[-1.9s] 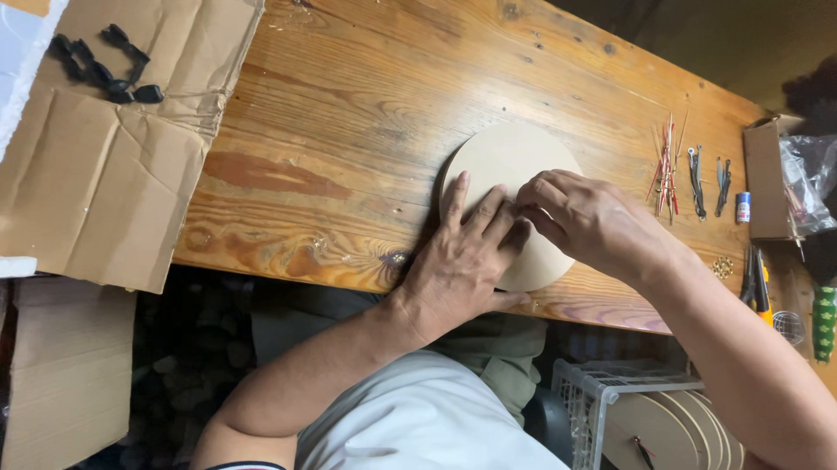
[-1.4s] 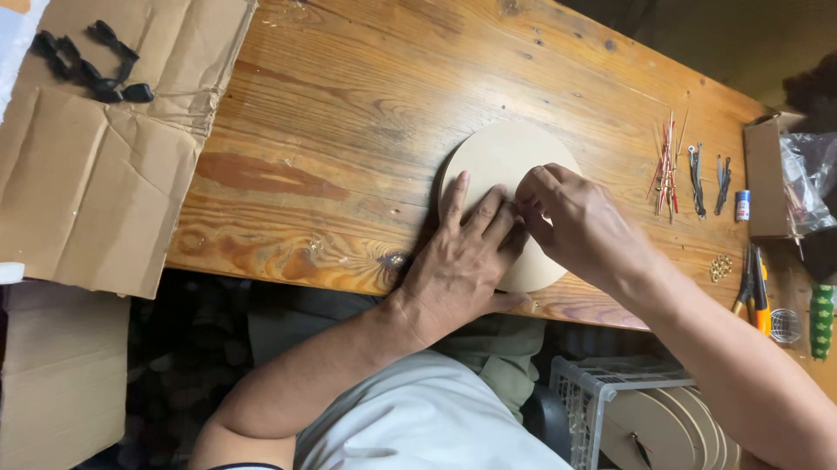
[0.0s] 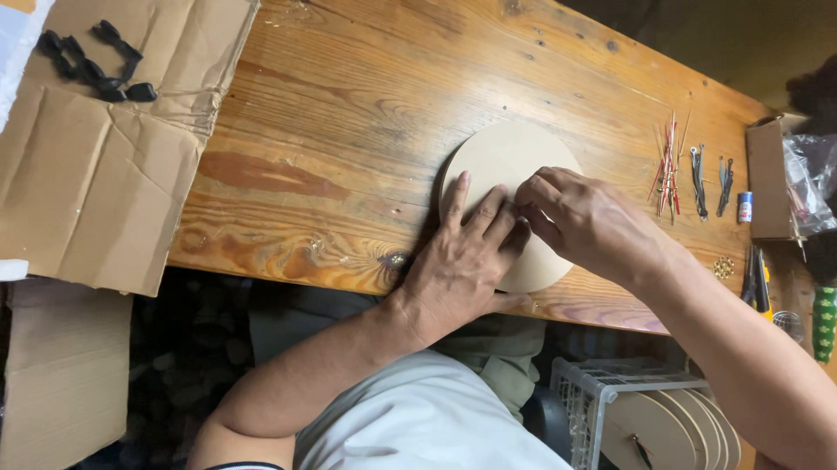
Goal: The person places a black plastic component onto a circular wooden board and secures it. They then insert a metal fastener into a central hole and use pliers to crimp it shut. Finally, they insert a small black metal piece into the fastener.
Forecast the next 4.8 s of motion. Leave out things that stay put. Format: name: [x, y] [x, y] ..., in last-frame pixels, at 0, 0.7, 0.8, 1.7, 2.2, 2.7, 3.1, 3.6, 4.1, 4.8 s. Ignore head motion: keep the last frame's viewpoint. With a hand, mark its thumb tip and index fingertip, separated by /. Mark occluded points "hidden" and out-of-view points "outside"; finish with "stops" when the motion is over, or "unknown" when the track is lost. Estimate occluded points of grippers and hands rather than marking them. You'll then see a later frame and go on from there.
right hand: [521, 215]/[524, 204] [536, 214]/[534, 200] [541, 214]/[538, 198] [531, 209]/[527, 202] [535, 211]/[532, 198] [528, 220]/[520, 207] [527, 218]/[524, 207] [522, 214]/[523, 203] [533, 217]/[526, 199] [549, 222]/[560, 193]

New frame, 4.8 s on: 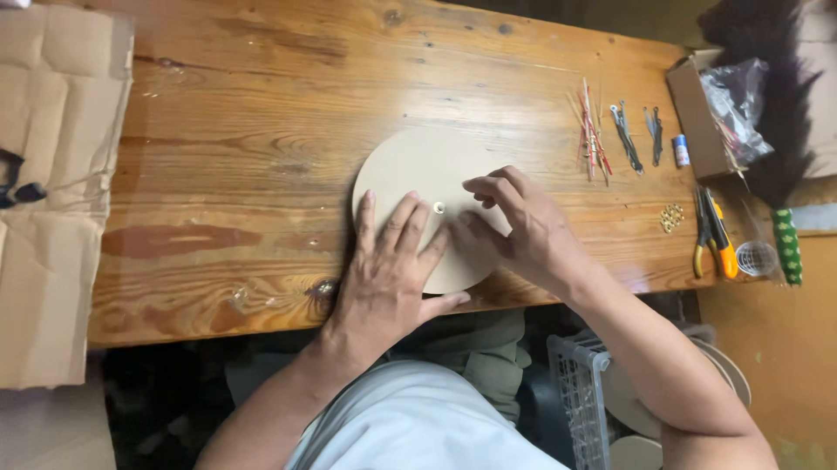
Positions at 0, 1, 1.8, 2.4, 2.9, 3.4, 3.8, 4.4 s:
yellow-handled needle-nose pliers: [704, 232] [704, 227] [764, 234] [697, 206] [528, 228] [494, 231] stops
left hand: [469, 299]/[449, 226] [472, 300]/[458, 226] [472, 300]/[453, 227] [457, 308]/[440, 225] [431, 302]/[410, 214] stops
right hand: [466, 218]/[468, 188] [690, 238]/[704, 255] [773, 245]/[754, 271] [729, 220]/[685, 224] [536, 243]/[548, 249] [494, 248]/[516, 252] stops

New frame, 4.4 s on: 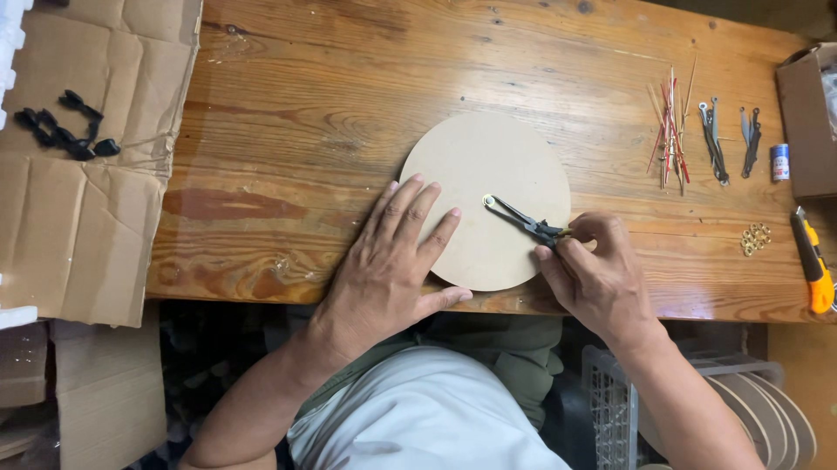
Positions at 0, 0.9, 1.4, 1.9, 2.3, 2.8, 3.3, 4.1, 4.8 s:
left hand: [468, 294]/[457, 212] [515, 316]/[517, 218] [521, 309]/[517, 211] [515, 299]/[517, 210] [515, 303]/[517, 210] [457, 294]/[434, 173] [480, 301]/[433, 183] [477, 306]/[431, 205] [480, 297]/[411, 198]
right hand: [543, 248]/[565, 255] [547, 246]/[569, 257] [542, 248]/[567, 255] [538, 250]/[550, 220] stops

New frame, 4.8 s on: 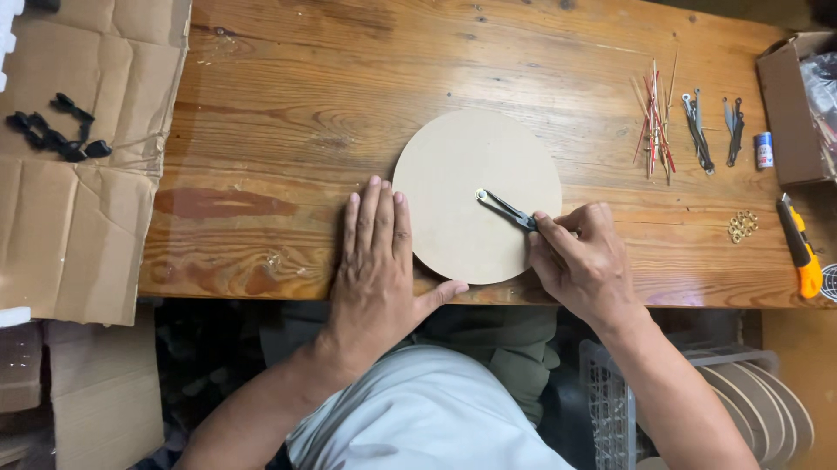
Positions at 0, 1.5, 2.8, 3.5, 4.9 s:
yellow-handled needle-nose pliers: [527, 222] [540, 216] [539, 210] stops
left hand: [471, 288]/[400, 192] [498, 291]/[474, 207] [523, 286]/[509, 194] [524, 283]/[504, 195] [523, 282]/[500, 197]
right hand: [535, 233]/[536, 214] [541, 228]/[572, 241] [540, 230]/[558, 202] [541, 228]/[566, 228] [542, 225]/[573, 232]

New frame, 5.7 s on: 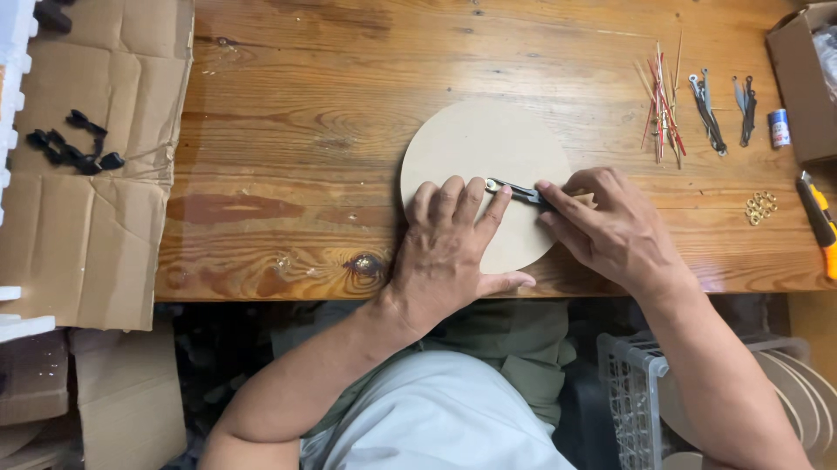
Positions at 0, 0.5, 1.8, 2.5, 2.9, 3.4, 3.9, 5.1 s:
left hand: [536, 285]/[504, 189] [533, 276]/[505, 190] [529, 272]/[507, 191] [527, 275]/[507, 191] [487, 278]/[457, 138] [479, 282]/[448, 147] [495, 276]/[444, 149] [475, 271]/[427, 144]
right hand: [545, 217]/[539, 182] [545, 221]/[539, 184] [545, 229]/[532, 191] [545, 221]/[521, 186] [545, 221]/[526, 184] [545, 222]/[528, 183] stops

